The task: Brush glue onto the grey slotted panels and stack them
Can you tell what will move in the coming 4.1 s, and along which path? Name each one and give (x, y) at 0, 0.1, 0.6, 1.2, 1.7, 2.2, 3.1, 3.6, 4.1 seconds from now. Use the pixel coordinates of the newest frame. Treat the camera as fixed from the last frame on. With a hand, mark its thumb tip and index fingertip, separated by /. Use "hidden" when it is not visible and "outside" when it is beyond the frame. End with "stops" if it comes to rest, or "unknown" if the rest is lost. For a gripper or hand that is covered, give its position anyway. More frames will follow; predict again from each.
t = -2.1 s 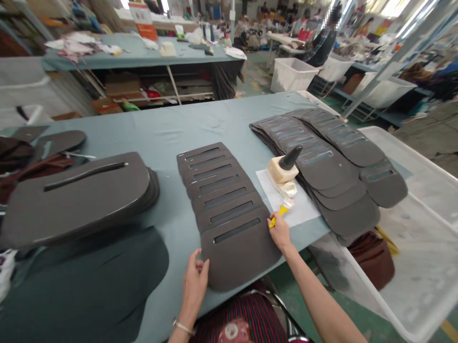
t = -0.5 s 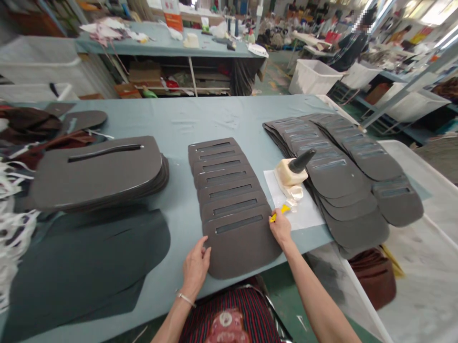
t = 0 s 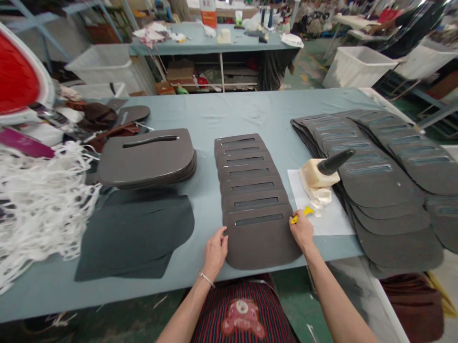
yellow-handled glue brush: (303, 214) (303, 213) (308, 213) (199, 203) (229, 210) (310, 234) (262, 195) (62, 153) (159, 117)
grey slotted panel: (262, 237) (261, 237) (263, 237) (234, 194) stops
dark green fabric sheet: (137, 232) (137, 232) (137, 232) (137, 234) (183, 243) (267, 260) (256, 240) stops
left hand: (226, 237)/(226, 228) (225, 237)/(227, 228) (191, 230)/(184, 221) (115, 230)/(89, 236) (159, 235)/(151, 234) (235, 257)/(233, 242) (185, 216)/(187, 207) (128, 178)/(130, 167) (126, 175)/(127, 164)
right hand: (292, 218)/(294, 216) (292, 218)/(294, 216) (291, 216)/(295, 213) (188, 218)/(190, 216) (221, 229)/(215, 221) (307, 256)/(298, 245) (256, 199)/(260, 190) (56, 150)/(62, 152) (151, 113)/(159, 119)

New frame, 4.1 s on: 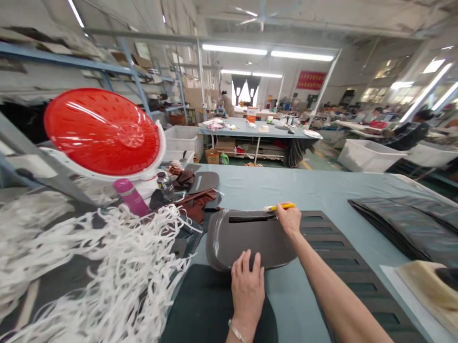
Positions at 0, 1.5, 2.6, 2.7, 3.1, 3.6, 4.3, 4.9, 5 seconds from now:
yellow-handled glue brush: (281, 207) (291, 225) (313, 233) (312, 240) (380, 284) outside outside outside outside
grey slotted panel: (250, 238) (250, 238) (247, 238) (267, 236) (309, 303) outside outside outside outside
left hand: (260, 269)/(259, 254) (242, 252)/(242, 239) (290, 224)/(284, 221) (299, 235)/(294, 228) (315, 297)/(302, 272) outside outside outside outside
right hand: (277, 204)/(276, 206) (285, 220)/(283, 221) (304, 234)/(298, 232) (304, 235)/(300, 238) (376, 277)/(369, 278) outside outside outside outside

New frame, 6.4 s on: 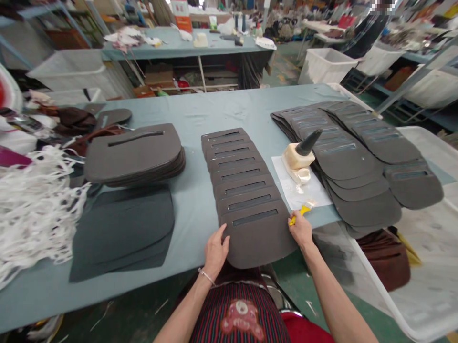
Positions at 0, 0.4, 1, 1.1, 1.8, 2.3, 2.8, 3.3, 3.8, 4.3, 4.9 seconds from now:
yellow-handled glue brush: (301, 212) (300, 213) (301, 214) (303, 211) (329, 180) (322, 177) (286, 209) (287, 214) (288, 212) (241, 206) (278, 195)
left hand: (227, 237)/(226, 225) (227, 237)/(226, 225) (228, 237)/(227, 225) (228, 237)/(226, 225) (240, 249)/(233, 228) (240, 248)/(233, 228) (237, 245)/(230, 230) (235, 246)/(230, 238) (235, 245)/(230, 236) (228, 226)/(228, 219) (228, 226)/(228, 218)
right hand: (291, 219)/(292, 218) (291, 219)/(292, 218) (291, 220)/(292, 219) (292, 220)/(293, 217) (326, 178)/(325, 177) (320, 177)/(319, 176) (287, 209)/(285, 209) (283, 214)/(282, 214) (286, 212)/(285, 213) (245, 204)/(244, 205) (275, 195)/(273, 196)

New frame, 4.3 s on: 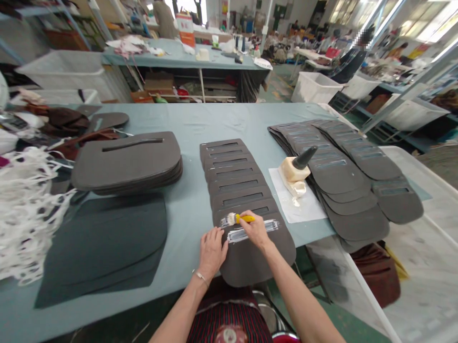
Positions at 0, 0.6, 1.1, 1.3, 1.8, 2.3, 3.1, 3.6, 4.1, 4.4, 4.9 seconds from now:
yellow-handled glue brush: (240, 219) (277, 208) (237, 219) (267, 207) (266, 199) (279, 199) (277, 187) (312, 188) (277, 198) (230, 202) (282, 195)
left hand: (226, 240)/(225, 232) (226, 240)/(225, 232) (225, 240)/(225, 231) (224, 237)/(223, 230) (220, 229)/(223, 220) (221, 228)/(223, 220) (220, 217)/(221, 211) (224, 242)/(223, 249) (220, 224)/(220, 218) (222, 221)/(222, 213) (222, 221)/(221, 213)
right hand: (244, 218)/(243, 218) (274, 209)/(272, 209) (240, 219)/(238, 219) (264, 207)/(263, 207) (266, 199)/(265, 199) (277, 198)/(275, 199) (279, 186)/(277, 187) (312, 186)/(311, 187) (277, 196)/(276, 197) (234, 199)/(233, 200) (281, 197)/(281, 197)

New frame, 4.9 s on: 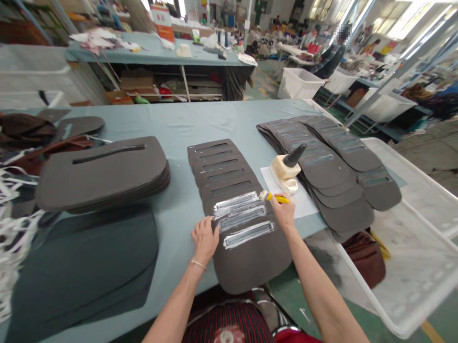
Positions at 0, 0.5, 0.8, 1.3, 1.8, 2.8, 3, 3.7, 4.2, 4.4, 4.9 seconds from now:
yellow-handled glue brush: (275, 197) (298, 275) (297, 275) (300, 275) (281, 264) (236, 241) (272, 228) (264, 226) (272, 213) (226, 225) (226, 205)
left hand: (216, 229)/(214, 220) (231, 268)/(226, 256) (233, 269)/(227, 257) (234, 278)/(228, 257) (224, 257)/(223, 248) (222, 252)/(220, 241) (222, 253)/(219, 243) (221, 248)/(220, 242) (219, 241)/(219, 236) (217, 237)/(217, 232) (214, 220)/(213, 214)
right hand: (275, 199)/(274, 199) (285, 264)/(292, 266) (284, 266)/(292, 269) (284, 267)/(292, 271) unknown

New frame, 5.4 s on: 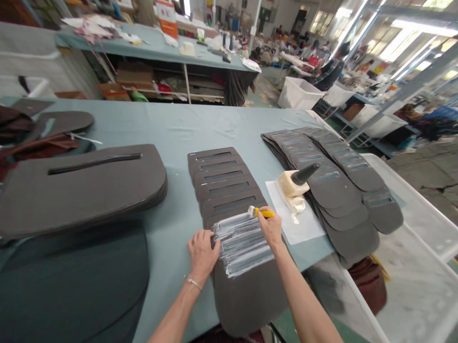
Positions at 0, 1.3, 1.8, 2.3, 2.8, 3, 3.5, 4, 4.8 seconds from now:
yellow-handled glue brush: (261, 212) (226, 206) (261, 193) (264, 193) (326, 209) (312, 204) (270, 196) (215, 184) (250, 177)
left hand: (217, 238)/(216, 234) (209, 219)/(209, 216) (209, 219)/(209, 215) (208, 219)/(209, 216) (195, 216)/(194, 225) (194, 218)/(194, 229) (204, 208)/(204, 203) (204, 205)/(206, 201) (205, 205)/(206, 201)
right hand: (262, 211)/(260, 212) (233, 204)/(230, 204) (257, 194)/(255, 194) (264, 194)/(262, 194) (325, 206)/(321, 207) (315, 204)/(313, 205) (270, 195)/(271, 196) (214, 184)/(213, 185) (244, 178)/(243, 178)

